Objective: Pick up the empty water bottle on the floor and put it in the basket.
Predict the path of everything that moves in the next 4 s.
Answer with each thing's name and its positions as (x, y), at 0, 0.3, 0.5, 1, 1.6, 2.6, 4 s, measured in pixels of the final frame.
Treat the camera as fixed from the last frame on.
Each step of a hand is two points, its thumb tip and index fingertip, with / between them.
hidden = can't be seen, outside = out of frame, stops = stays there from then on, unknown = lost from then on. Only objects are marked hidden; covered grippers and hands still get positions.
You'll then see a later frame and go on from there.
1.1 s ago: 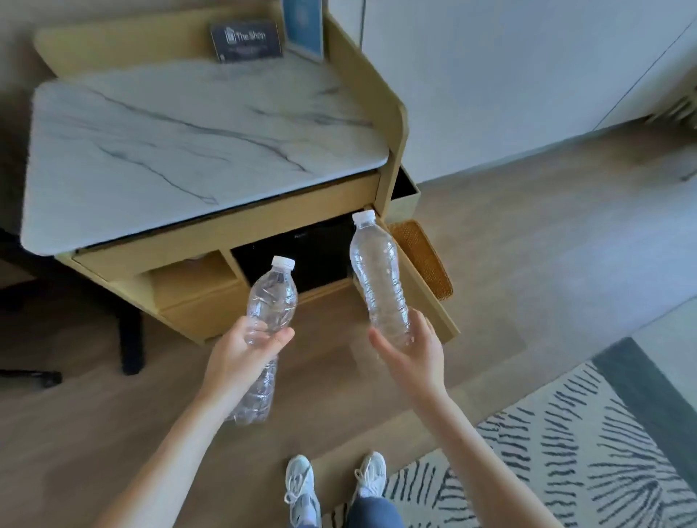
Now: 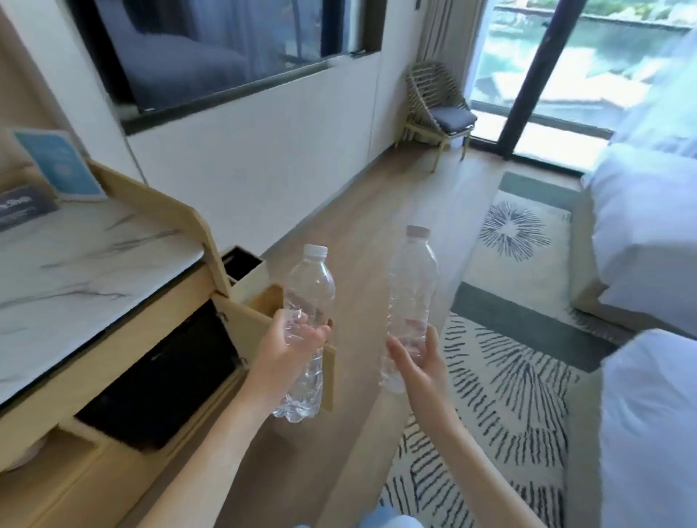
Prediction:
clear empty plastic water bottle: (305, 333) (481, 305) (512, 294) (440, 198) (388, 145) (299, 175) (271, 331)
clear empty plastic water bottle: (409, 309) (573, 321) (596, 313) (500, 191) (414, 131) (276, 154) (260, 326)
left hand: (327, 330)/(312, 314) (509, 304)/(482, 296) (544, 296)/(511, 291) (454, 189)/(440, 198) (396, 134)/(379, 141) (295, 164)/(289, 180) (267, 328)/(274, 337)
right hand: (387, 341)/(399, 322) (549, 339)/(561, 329) (570, 327)/(586, 321) (489, 200)/(495, 199) (414, 139)/(413, 141) (291, 159)/(285, 158) (266, 323)/(258, 324)

